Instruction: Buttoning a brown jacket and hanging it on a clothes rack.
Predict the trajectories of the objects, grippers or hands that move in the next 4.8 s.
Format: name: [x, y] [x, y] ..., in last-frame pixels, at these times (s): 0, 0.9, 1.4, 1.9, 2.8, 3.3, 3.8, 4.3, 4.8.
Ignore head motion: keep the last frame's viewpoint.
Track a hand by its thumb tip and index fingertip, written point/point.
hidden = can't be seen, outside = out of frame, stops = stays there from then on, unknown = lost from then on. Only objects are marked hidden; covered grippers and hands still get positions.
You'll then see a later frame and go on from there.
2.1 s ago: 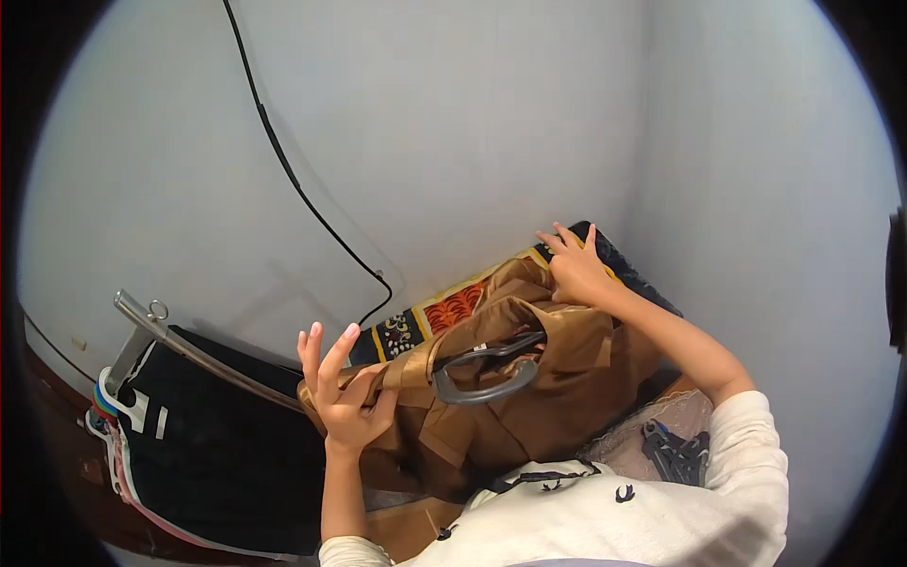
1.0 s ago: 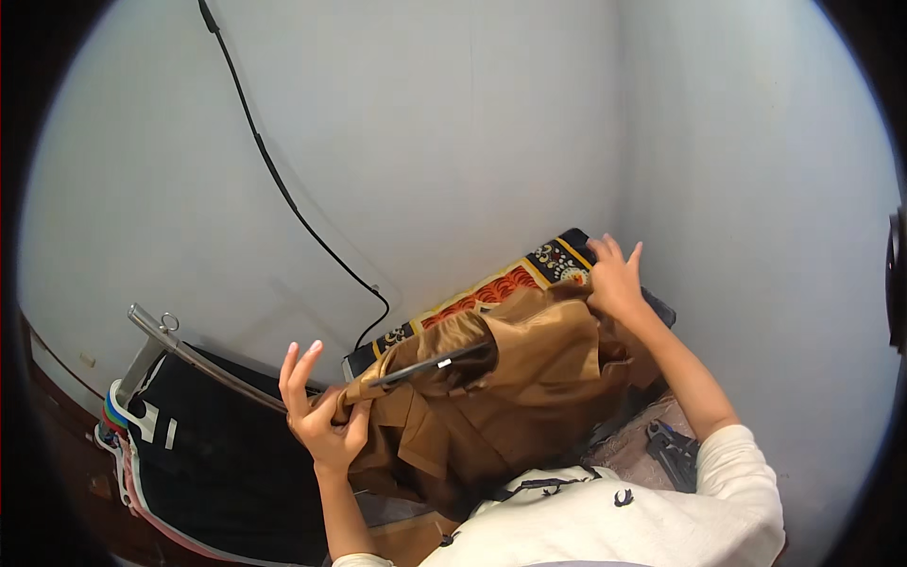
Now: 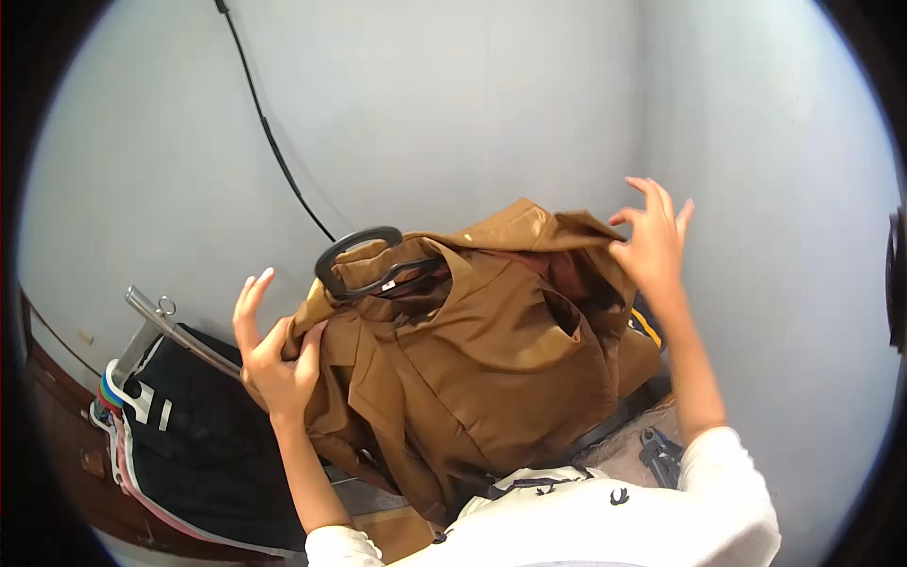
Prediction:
brown jacket: [468, 361] [482, 366] [446, 356] [431, 365] [415, 373] [411, 353] [415, 356] [425, 369] [424, 383]
black plastic hanger: [368, 276] [320, 261] [293, 222] [352, 239] [349, 246] [329, 207] [343, 199] [367, 225] [368, 240]
left hand: [307, 329]/[289, 340] [291, 307]/[279, 308] [261, 279]/[246, 279] [309, 287]/[294, 284] [307, 304]/[293, 299] [287, 316]/[269, 290] [283, 254]/[275, 243] [326, 293]/[312, 278] [346, 281]/[338, 279]
right hand: [611, 246]/[615, 230] [748, 240]/[745, 236] [721, 320]/[731, 319] [524, 286]/[534, 275] [481, 240]/[484, 238] [497, 178]/[498, 177] [505, 175]/[500, 171] [517, 182]/[486, 157] [424, 239]/[417, 204]

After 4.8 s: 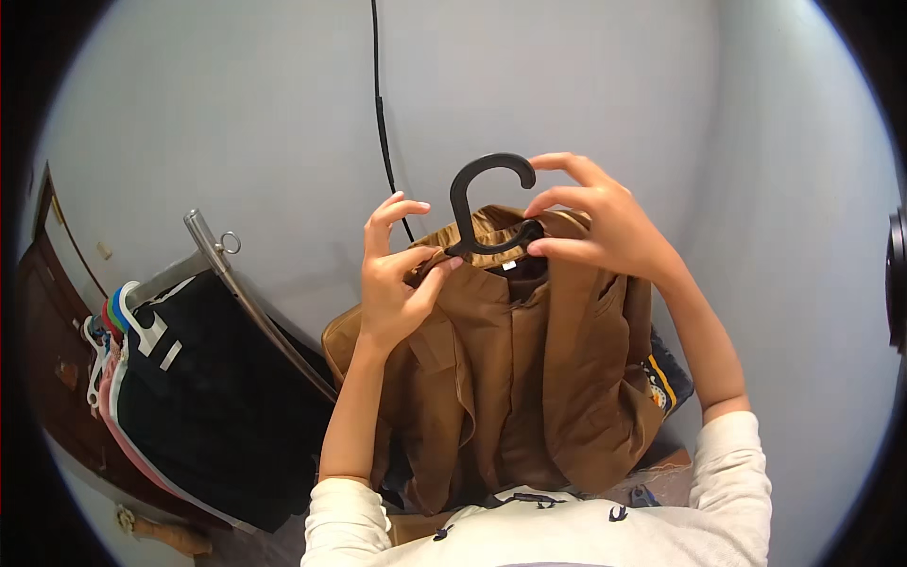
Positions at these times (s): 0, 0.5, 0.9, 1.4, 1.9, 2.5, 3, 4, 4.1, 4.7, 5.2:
brown jacket: [503, 369] [499, 364] [507, 357] [512, 363] [521, 360] [505, 359] [494, 350] [518, 304] [518, 311] [599, 453] [559, 456]
black plastic hanger: [486, 234] [512, 233] [539, 204] [525, 210] [515, 202] [503, 214] [483, 200] [488, 125] [509, 117] [672, 238] [541, 263]
left hand: [449, 265]/[442, 262] [432, 278]/[434, 259] [428, 314]/[395, 257] [413, 295]/[384, 261] [470, 292]/[457, 253] [430, 266]/[408, 259] [419, 252]/[399, 250] [380, 225]/[367, 220] [387, 217]/[371, 218] [348, 377]/[335, 382] [395, 367]/[381, 362]
right hand: [540, 245]/[540, 216] [550, 231]/[554, 219] [577, 216]/[573, 204] [563, 222]/[567, 213] [555, 212]/[558, 206] [551, 223]/[560, 207] [585, 278]/[598, 285] [628, 145]/[638, 142] [632, 158]/[650, 150] [774, 281]/[784, 270] [653, 304]/[669, 292]

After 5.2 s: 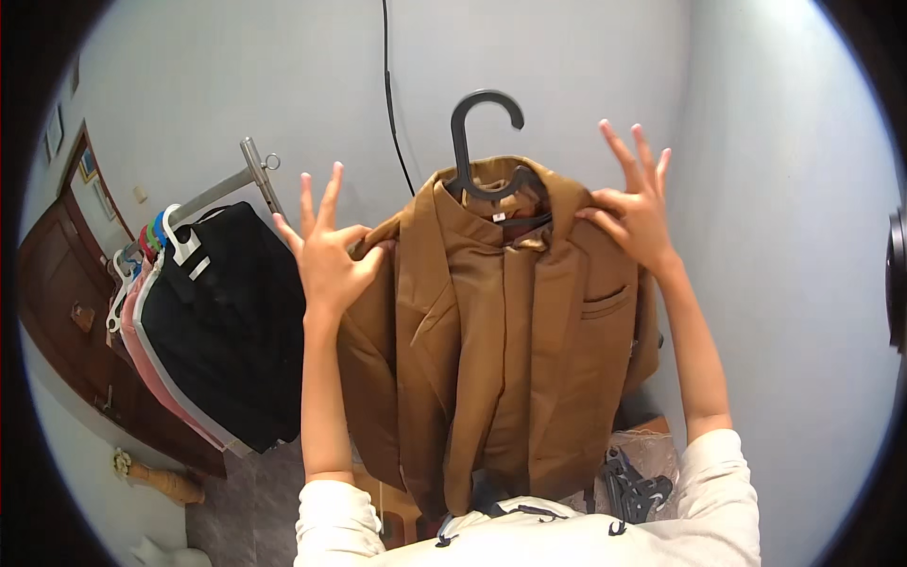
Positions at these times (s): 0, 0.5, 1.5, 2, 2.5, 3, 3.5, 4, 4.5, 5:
brown jacket: [503, 333] [487, 309] [492, 330] [493, 321] [489, 320] [489, 322] [495, 319] [493, 320] [502, 328] [498, 331]
black plastic hanger: [485, 170] [477, 189] [478, 234] stops
left hand: [380, 245]/[370, 240] [424, 232]/[415, 233] [440, 385]/[428, 372] [364, 334]/[370, 340] [358, 326]/[363, 333] [459, 392]/[405, 368] [374, 373]/[369, 354] [413, 371]/[409, 356] [497, 409]/[488, 365] [483, 395]/[490, 373]
right hand: [583, 212]/[598, 205] [531, 213]/[540, 210] [480, 402]/[484, 374] [458, 402]/[465, 398] [454, 402]/[440, 391] [445, 365]/[438, 351] [433, 369]/[425, 358] [485, 393]/[488, 380] [537, 358]/[544, 364] [518, 360]/[516, 354]

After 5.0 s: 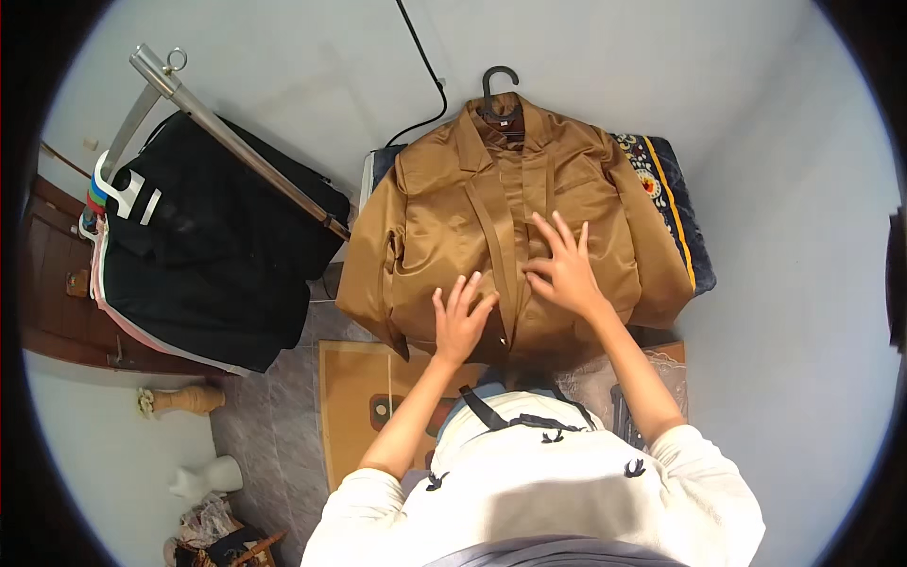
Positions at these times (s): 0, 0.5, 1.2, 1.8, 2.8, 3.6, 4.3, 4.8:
left hand: [487, 309]/[497, 288] [494, 300]/[504, 294] [507, 251]/[508, 254] [530, 285]/[526, 274] [526, 288]/[520, 275] [521, 285]/[517, 280] [535, 297]/[523, 282] [533, 297]/[524, 284]
right hand: [533, 277]/[533, 268] [563, 305]/[557, 298] [563, 252]/[566, 233] [573, 299]/[566, 286] [535, 282]/[524, 272] [542, 290]/[538, 279] [542, 289]/[540, 280] [545, 296]/[543, 281]

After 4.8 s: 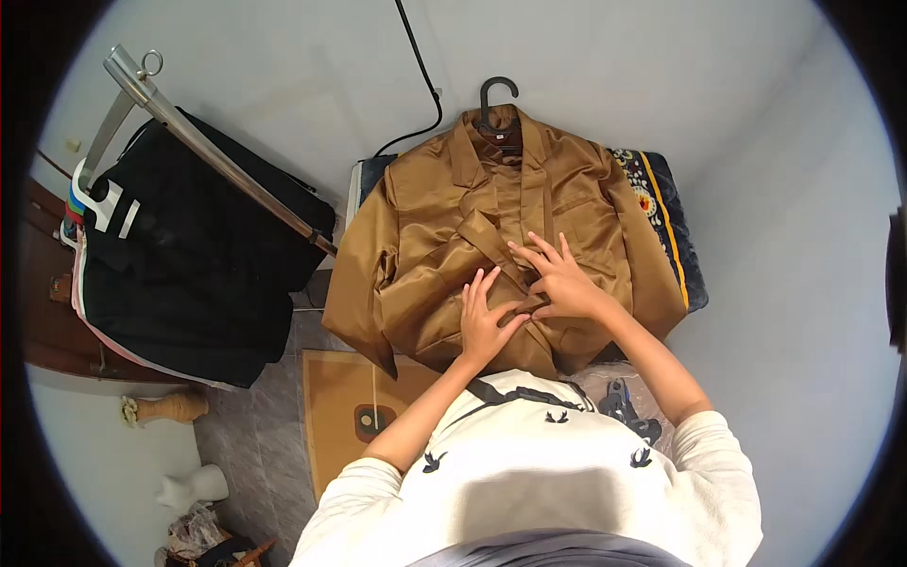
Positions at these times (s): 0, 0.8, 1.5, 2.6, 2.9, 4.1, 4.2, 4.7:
brown jacket: [503, 245] [503, 248] [505, 247] [509, 245] [509, 245] [506, 239] [503, 239] [509, 225]
black plastic hanger: [495, 116] [495, 116] [495, 116] [495, 116] [495, 116] [498, 117] [496, 122] [507, 95]
left hand: [525, 318]/[516, 304] [523, 321]/[522, 304] [527, 316]/[518, 295] [487, 253]/[484, 222] unknown
right hand: [538, 317]/[535, 302] [538, 309]/[533, 301] [537, 306]/[530, 286] [546, 257]/[559, 217] [520, 251]/[527, 220] [547, 142]/[547, 133] [549, 144]/[546, 132] [582, 151]/[573, 134]

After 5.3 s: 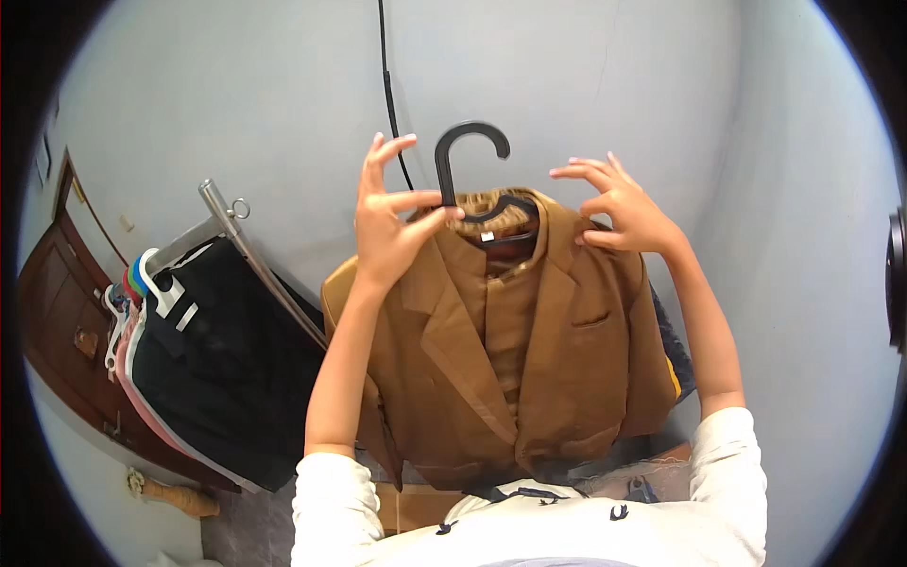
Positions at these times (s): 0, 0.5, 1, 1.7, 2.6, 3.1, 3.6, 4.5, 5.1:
brown jacket: [499, 347] [517, 346] [513, 370] [479, 393] [313, 390] [306, 318] [301, 300] stops
black plastic hanger: [471, 196] [436, 165] [433, 156] [311, 234] [239, 216] [254, 183] [275, 198] [267, 192] [267, 192]
left hand: [452, 211]/[444, 199] [403, 248]/[386, 223] [358, 265]/[325, 256] [299, 389]/[241, 368] [232, 310]/[210, 319] [245, 251]/[228, 262] [269, 262]/[249, 267] [242, 316]/[222, 297] [257, 271]/[240, 256]
right hand: [587, 241]/[597, 228] [591, 172]/[609, 163] [595, 166]/[598, 147] [434, 197]/[441, 195] [283, 211]/[259, 180] [251, 145]/[252, 140] [271, 158]/[273, 156] [291, 194]/[279, 190] [302, 252]/[303, 241]

